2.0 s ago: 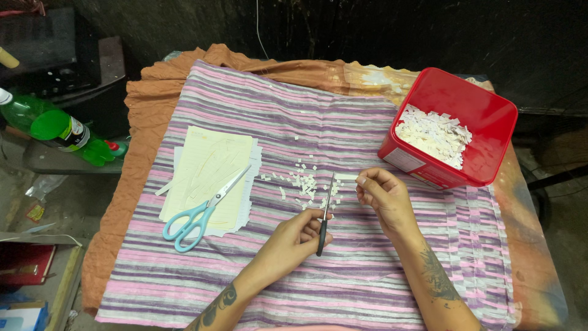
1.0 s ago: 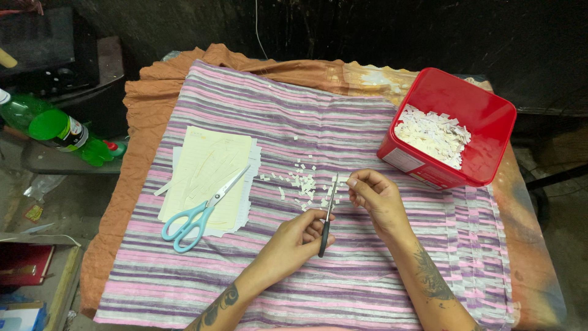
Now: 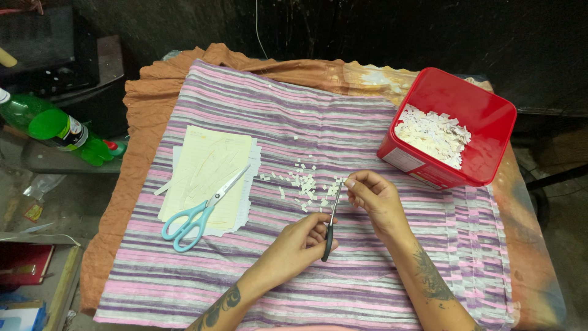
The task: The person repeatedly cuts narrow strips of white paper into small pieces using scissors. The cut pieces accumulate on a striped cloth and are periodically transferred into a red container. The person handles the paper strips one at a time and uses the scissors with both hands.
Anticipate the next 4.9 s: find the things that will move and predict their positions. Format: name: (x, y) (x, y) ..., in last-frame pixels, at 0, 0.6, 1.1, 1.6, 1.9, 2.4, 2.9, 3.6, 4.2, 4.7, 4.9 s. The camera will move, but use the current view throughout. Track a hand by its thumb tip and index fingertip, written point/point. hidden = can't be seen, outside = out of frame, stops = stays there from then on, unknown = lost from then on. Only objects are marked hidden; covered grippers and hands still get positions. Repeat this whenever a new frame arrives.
black-handled scissors: (332, 222) (297, 214) (252, 229) (250, 248) (250, 248) (250, 248) (250, 248) (270, 225) (324, 210) stops
white paper strip: (163, 188) (163, 188) (163, 188) (150, 205) (159, 197) (212, 180) (324, 193) (356, 184) (358, 170) (353, 173) (354, 174)
left hand: (336, 243)/(333, 222) (294, 237)/(294, 215) (242, 235)/(236, 218) (145, 214)/(137, 204) (139, 214)/(134, 213) (188, 199)/(190, 192) (282, 202)/(284, 198) (263, 244)/(263, 225) (322, 234)/(325, 209) stops
right hand: (350, 182)/(348, 184) (346, 184)/(345, 180) (315, 188)/(313, 180) (187, 242)/(176, 219) (178, 246)/(171, 224) (236, 202)/(231, 179) (332, 192)/(329, 191) (362, 184)/(360, 184) (370, 169)/(367, 173) (363, 172)/(361, 176) (364, 172)/(362, 176)

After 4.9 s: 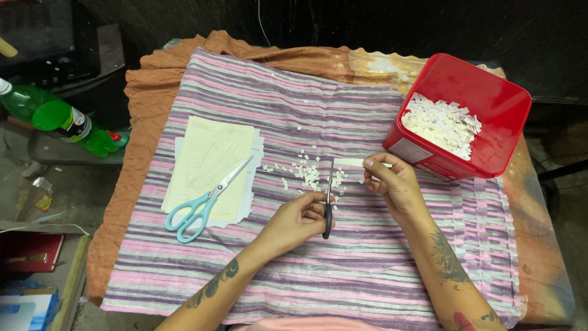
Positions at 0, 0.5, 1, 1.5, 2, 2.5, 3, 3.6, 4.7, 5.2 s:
white paper strip: (359, 163) (360, 165) (358, 166) (358, 167) (358, 167) (358, 167) (357, 167) (354, 168) (347, 169) (349, 169)
left hand: (328, 224)/(332, 200) (329, 224)/(333, 203) (330, 224)/(335, 204) (331, 227)/(336, 205) (331, 225)/(338, 205) (337, 227)/(342, 206) (336, 226)/(345, 210) stops
right hand: (370, 161)/(368, 165) (367, 163)/(365, 167) (364, 164)/(362, 168) (361, 165)/(359, 169) (360, 165)/(357, 168) (358, 164)/(359, 170) (356, 164)/(358, 171) (353, 165)/(357, 173) (355, 166)/(355, 174) (365, 167)/(362, 172)

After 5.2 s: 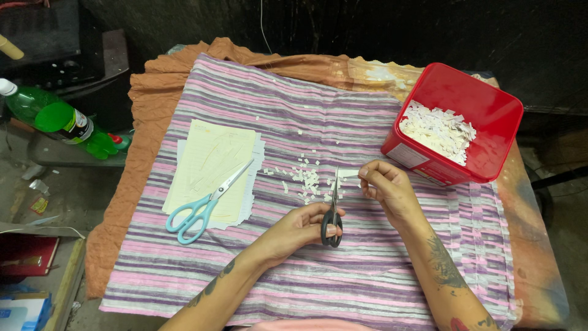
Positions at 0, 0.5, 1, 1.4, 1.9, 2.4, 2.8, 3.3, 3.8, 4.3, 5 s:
left hand: (337, 229)/(345, 214) (338, 230)/(342, 213) (331, 229)/(345, 217) (331, 226)/(343, 215) (334, 229)/(345, 218) (337, 232)/(349, 220) (333, 231)/(349, 224) (336, 234)/(349, 222) (337, 237)/(348, 223) (339, 239)/(349, 223) (338, 242)/(345, 225)
right hand: (364, 171)/(362, 176) (365, 171)/(362, 176) (364, 170)/(363, 175) (361, 170)/(360, 175) (359, 171)/(358, 176) (359, 171)/(357, 176) (360, 170)/(358, 175) (358, 172)/(356, 176) (355, 174)/(354, 178) (353, 173)/(353, 180) (367, 165)/(358, 178)

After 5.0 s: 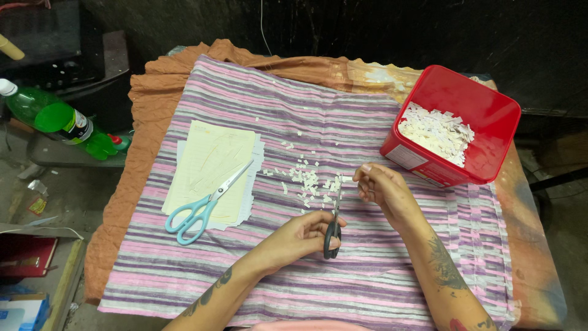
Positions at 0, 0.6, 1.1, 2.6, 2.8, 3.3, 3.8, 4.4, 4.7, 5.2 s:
black-handled scissors: (335, 217) (335, 218) (335, 218) (269, 252) (269, 252) (269, 252) (269, 252) (276, 236) (271, 235) (331, 214)
white paper strip: hidden hidden hidden hidden (158, 201) (196, 166) (337, 196) (364, 194) (365, 187) (372, 167)
left hand: (337, 243)/(345, 226) (337, 243)/(345, 227) (337, 245)/(344, 229) (163, 191)/(160, 192) (156, 184)/(156, 184) (182, 184)/(179, 182) (319, 198)/(317, 197) (275, 249)/(268, 234) (268, 252)/(262, 236) (333, 230)/(342, 216)
right hand: (366, 167)/(357, 179) (355, 176)/(353, 181) (352, 179)/(349, 183) (196, 223)/(186, 205) (199, 220)/(188, 203) (210, 207)/(203, 188) (333, 205)/(331, 198) (361, 194)/(362, 196) (365, 187)/(364, 189) (379, 165)/(377, 169)

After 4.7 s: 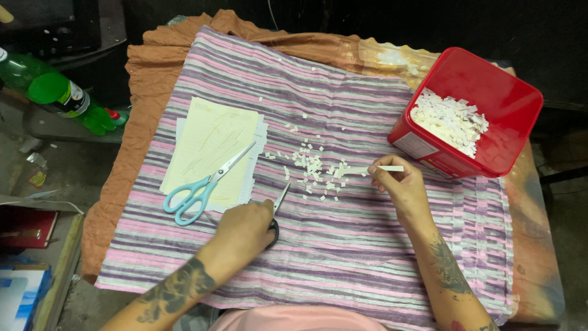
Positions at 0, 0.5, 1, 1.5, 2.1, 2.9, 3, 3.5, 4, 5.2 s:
black-handled scissors: (275, 213) (337, 195) (340, 193) (340, 196) (341, 196) (331, 189) (330, 187) (332, 183) (335, 186) (340, 214)
white paper strip: (373, 169) (383, 149) (374, 153) (374, 155) stops
left hand: (271, 230)/(266, 214) (338, 211)/(348, 197) (340, 208)/(349, 195) (340, 211)/(351, 200) (342, 214)/(352, 201) (336, 207)/(342, 187) (336, 205)/(341, 184) (332, 200)/(340, 179) (336, 207)/(345, 187) (350, 230)/(353, 216)
right hand: (373, 169)/(372, 171) (390, 146)/(388, 150) (378, 150)/(377, 154) (377, 151)/(376, 156) (375, 155)/(374, 159) (375, 153)/(374, 158) (376, 153)/(375, 158) (378, 153)/(376, 157) stops

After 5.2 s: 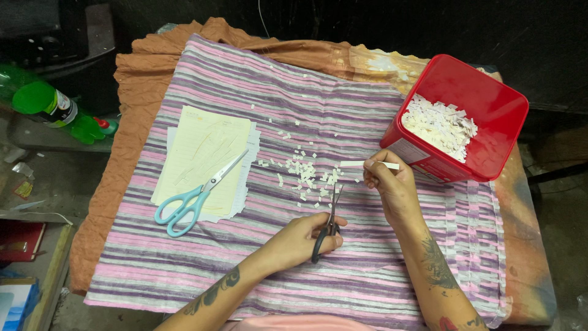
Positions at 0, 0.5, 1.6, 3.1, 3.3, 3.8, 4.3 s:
black-handled scissors: (331, 223) (327, 202) (332, 205) (331, 208) (333, 210) (329, 208) (327, 208)
white paper strip: (368, 165) (361, 168) (359, 169) (361, 171) (361, 171) (350, 170) (354, 171)
left hand: (341, 241)/(344, 226) (343, 212)/(343, 215) (345, 219)/(348, 219) (349, 222)/(344, 223) (347, 225)/(347, 227) stops
right hand: (369, 161)/(369, 169) (360, 167)/(361, 175) (353, 168)/(354, 174) (351, 170)/(352, 178) (351, 171)/(353, 177) (362, 167)/(363, 175) (370, 168)/(368, 172)

